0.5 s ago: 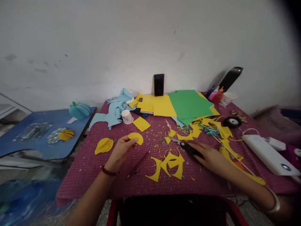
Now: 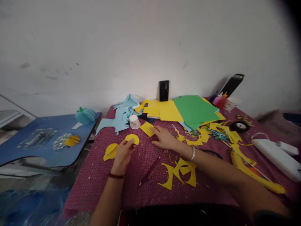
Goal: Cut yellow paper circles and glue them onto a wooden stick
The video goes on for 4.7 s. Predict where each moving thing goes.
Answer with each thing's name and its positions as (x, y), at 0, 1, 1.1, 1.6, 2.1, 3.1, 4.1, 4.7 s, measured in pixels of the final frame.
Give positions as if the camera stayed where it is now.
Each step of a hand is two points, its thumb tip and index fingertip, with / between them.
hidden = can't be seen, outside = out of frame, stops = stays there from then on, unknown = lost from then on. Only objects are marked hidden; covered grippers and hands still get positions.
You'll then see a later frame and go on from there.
yellow paper semicircle template: (133, 139) (143, 143) (140, 144) (156, 147) (142, 138) (172, 168) (183, 177) (172, 212)
folded yellow paper piece: (148, 129) (146, 136) (148, 137) (167, 138) (168, 112) (184, 151) (205, 178) (186, 179)
left hand: (136, 139)/(133, 140) (144, 144)/(145, 142) (143, 145)/(144, 145) (159, 149)/(161, 148) (144, 139)/(142, 139) (168, 167)/(176, 165) (185, 179)/(183, 173) (170, 201)/(177, 203)
right hand: (153, 142)/(151, 128) (151, 138)/(151, 138) (154, 136)/(154, 137) (174, 140)/(172, 143) (172, 115)/(174, 117) (188, 153)/(187, 153) (208, 183)/(201, 178) (183, 172)/(186, 173)

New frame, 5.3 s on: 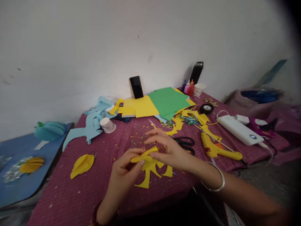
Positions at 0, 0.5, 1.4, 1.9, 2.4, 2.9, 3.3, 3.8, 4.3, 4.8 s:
yellow paper semicircle template: (140, 158) (129, 148) (113, 151) (88, 145) (125, 139) (136, 138) (127, 135) (141, 142) (143, 142) (141, 145)
folded yellow paper piece: (148, 154) (144, 144) (120, 164) (120, 141) (138, 132) (139, 130) (143, 130) (140, 137) (140, 137) (140, 140)
left hand: (143, 161)/(146, 159) (133, 146)/(132, 147) (108, 150)/(112, 152) (89, 147)/(89, 151) (127, 144)/(125, 142) (136, 139)/(138, 138) (123, 137)/(122, 137) (137, 144)/(135, 147) (138, 144)/(138, 148) (136, 139)/(138, 138)
right hand: (150, 154)/(146, 145) (150, 139)/(144, 141) (115, 156)/(122, 155) (127, 141)/(119, 141) (145, 133)/(141, 135) (145, 134)/(145, 137) (147, 134)/(148, 135) (146, 141)/(142, 130) (149, 136)/(146, 135) (144, 142)/(147, 145)

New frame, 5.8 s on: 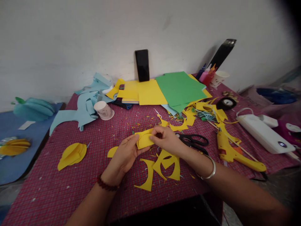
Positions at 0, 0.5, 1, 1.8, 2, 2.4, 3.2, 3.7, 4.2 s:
yellow paper semicircle template: (145, 141) (145, 141) (147, 139) (144, 137) (144, 138) (143, 138) (139, 138) (135, 138) (138, 140)
folded yellow paper piece: (143, 136) (143, 136) (144, 136) (142, 134) (142, 134) (142, 134) (138, 133) (134, 134) (137, 136)
left hand: (141, 135)/(144, 135) (142, 135)/(145, 135) (146, 138)/(146, 135) (144, 137)/(144, 134) (143, 136)/(144, 133) (138, 131)/(140, 132) (143, 137)/(138, 136) (140, 137)/(135, 134) (139, 141)/(137, 140)
right hand: (151, 136)/(156, 140) (151, 137)/(156, 140) (152, 130)/(151, 127) (147, 137)/(153, 145) (148, 138)/(153, 144) (148, 138)/(152, 144) (147, 139)/(153, 144) (151, 135)/(150, 146) (144, 143)/(154, 149)

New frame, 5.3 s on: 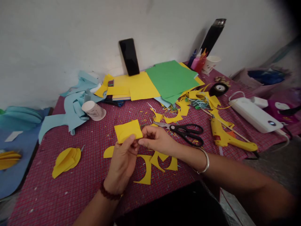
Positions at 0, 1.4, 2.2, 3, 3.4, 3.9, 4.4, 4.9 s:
black-handled scissors: (181, 131) hidden (207, 224) (196, 213) (192, 207) (184, 214) (164, 200) (167, 199)
yellow paper semicircle template: (130, 135) (109, 148) (154, 207) (148, 193) (147, 187) (124, 191) (125, 183) (125, 187)
folded yellow paper piece: (128, 131) (103, 143) (143, 204) (141, 189) (140, 185) (118, 186) (121, 179) (122, 182)
left hand: (135, 136)/(132, 136) (117, 143)/(108, 142) (163, 196)/(144, 195) (154, 185)/(142, 183) (153, 181)/(141, 178) (132, 187)/(120, 178) (130, 181)/(123, 171) (134, 185)/(126, 176)

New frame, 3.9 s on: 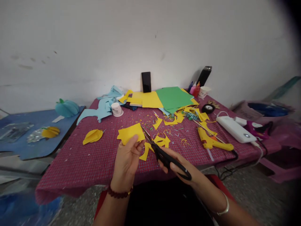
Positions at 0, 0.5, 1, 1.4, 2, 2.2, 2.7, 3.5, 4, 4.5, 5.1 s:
black-handled scissors: (162, 154) (151, 149) (153, 151) (153, 151) (157, 153) (160, 154) (167, 157) (168, 159) (170, 159) (175, 160) (179, 161)
yellow paper semicircle template: (134, 137) (133, 140) (133, 141) (133, 141) (134, 141) (135, 142) (139, 144) (144, 148) (148, 150) (150, 152) (151, 155)
folded yellow paper piece: (131, 134) (131, 137) (132, 137) (132, 137) (134, 137) (135, 137) (139, 139) (143, 141) (147, 143) (150, 145) (151, 153)
left hand: (138, 135)/(133, 132) (136, 138)/(133, 135) (138, 139)/(135, 136) (139, 138)/(135, 139) (141, 142)/(137, 138) (142, 143)/(139, 138) (144, 147)/(143, 142) (150, 148)/(149, 142) (154, 152)/(152, 147) (155, 155)/(156, 146) (153, 160)/(156, 152)
right hand: (172, 166)/(154, 149) (159, 160)/(146, 152) (160, 162)/(149, 149) (161, 164)/(150, 150) (169, 170)/(155, 153) (170, 171)/(158, 154) (178, 172)/(165, 155) (178, 175)/(163, 156) (180, 175)/(166, 157) (185, 177)/(171, 157) (192, 179)/(174, 158)

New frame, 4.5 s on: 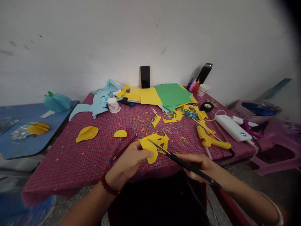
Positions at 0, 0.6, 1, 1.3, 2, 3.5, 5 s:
black-handled scissors: (178, 161) (182, 162) (181, 163) (179, 164) (183, 164) (188, 166) (173, 130)
yellow paper semicircle template: (150, 151) (151, 155) (154, 159) (157, 165) (160, 165) (157, 170) (117, 124)
folded yellow paper piece: (150, 144) (151, 152) (154, 158) (157, 165) (160, 165) (157, 170) (117, 124)
left hand: (155, 155)/(157, 145) (153, 160)/(156, 152) (157, 166)/(160, 161) (159, 174)/(161, 170) (161, 172)/(164, 168) (153, 175)/(162, 172) (118, 124)/(119, 124)
right hand: (187, 178)/(172, 156) (195, 180)/(175, 158) (196, 180)/(173, 159) (193, 178)/(169, 159) (195, 181)/(172, 158) (197, 181)/(176, 163) (137, 147)/(139, 155)

